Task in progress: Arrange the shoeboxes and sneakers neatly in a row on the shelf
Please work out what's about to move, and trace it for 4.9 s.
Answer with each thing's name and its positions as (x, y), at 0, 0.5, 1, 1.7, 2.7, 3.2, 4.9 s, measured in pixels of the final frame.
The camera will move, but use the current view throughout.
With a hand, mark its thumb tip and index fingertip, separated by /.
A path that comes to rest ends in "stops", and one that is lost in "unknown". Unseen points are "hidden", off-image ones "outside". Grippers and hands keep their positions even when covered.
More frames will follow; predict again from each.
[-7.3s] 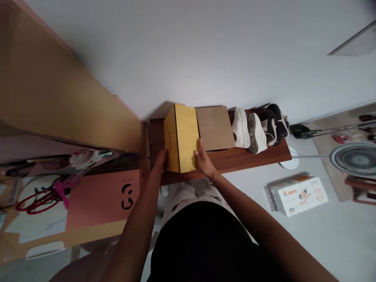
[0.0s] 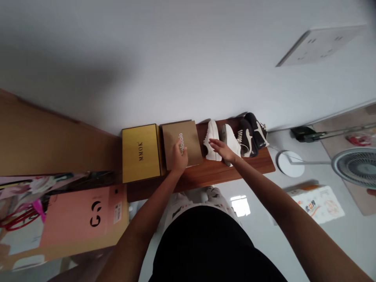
white sneaker: (231, 143) (230, 145) (231, 143) (224, 135) stops
black sneaker with white stripe: (246, 139) (246, 139) (246, 139) (246, 139) (246, 139) (242, 138) (240, 132)
left hand: (185, 149)/(182, 142) (214, 152)/(209, 147) (219, 152)/(217, 152) (215, 149)/(218, 150) (232, 148)/(230, 142) (250, 158)/(246, 156) (249, 148)/(248, 146)
right hand: (209, 145)/(208, 141) (235, 157)/(237, 153) (231, 158)/(233, 156) (223, 151)/(223, 148) (237, 143)/(235, 139) (257, 148)/(259, 143) (257, 143)/(253, 142)

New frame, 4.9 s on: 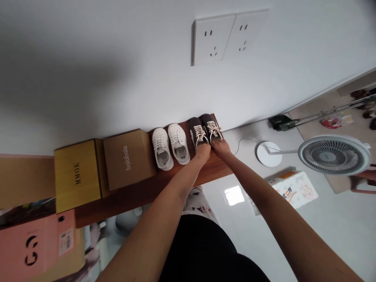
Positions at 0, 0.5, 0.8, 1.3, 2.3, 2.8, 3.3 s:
yellow MMOK shoebox: (78, 174) (78, 174) (78, 174) (60, 185) (77, 176) stops
brown balabala shoebox: (128, 158) (128, 158) (128, 158) (126, 175) (124, 157) stops
left hand: (207, 153)/(208, 150) (170, 173)/(170, 166) (83, 208)/(90, 207) (47, 219)/(44, 219) (109, 213)/(107, 200) (172, 157)/(173, 157) unknown
right hand: (215, 147)/(213, 145) (189, 160)/(191, 155) (149, 184)/(149, 188) (134, 192)/(144, 187) (144, 195)/(143, 187) (176, 157)/(178, 156) (186, 157)/(185, 155)

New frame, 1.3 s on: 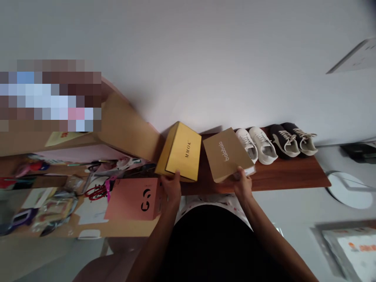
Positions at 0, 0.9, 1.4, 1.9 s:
brown balabala shoebox: (227, 154) (217, 143) stops
left hand: (177, 171)/(171, 172) (201, 185)/(199, 175) (256, 152)/(255, 153) unknown
right hand: (239, 168)/(241, 169) (234, 177)/(231, 171) (261, 153)/(260, 153) (275, 154)/(269, 153)

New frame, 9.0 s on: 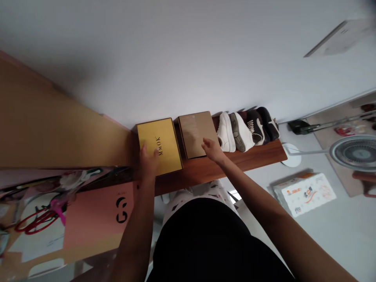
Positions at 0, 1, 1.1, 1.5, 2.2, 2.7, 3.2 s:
right hand: (201, 146)/(200, 141) (212, 139)/(211, 138) (214, 139)/(213, 139) (215, 137)/(211, 139) (205, 147)/(201, 143) (215, 144)/(216, 133) (225, 143)/(223, 131)

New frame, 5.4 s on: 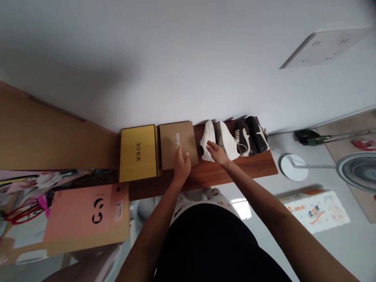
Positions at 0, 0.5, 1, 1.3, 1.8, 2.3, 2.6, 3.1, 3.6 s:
white sneaker: (227, 141) (227, 141) (224, 142) (225, 141) (222, 139) stops
right hand: (205, 146)/(205, 142) (233, 157)/(235, 148) (230, 161)/(233, 155) (229, 160)/(231, 156) (226, 158)/(225, 154) (223, 156)/(221, 153) (222, 155)/(220, 153) (221, 156)/(220, 152) (264, 143)/(265, 143)

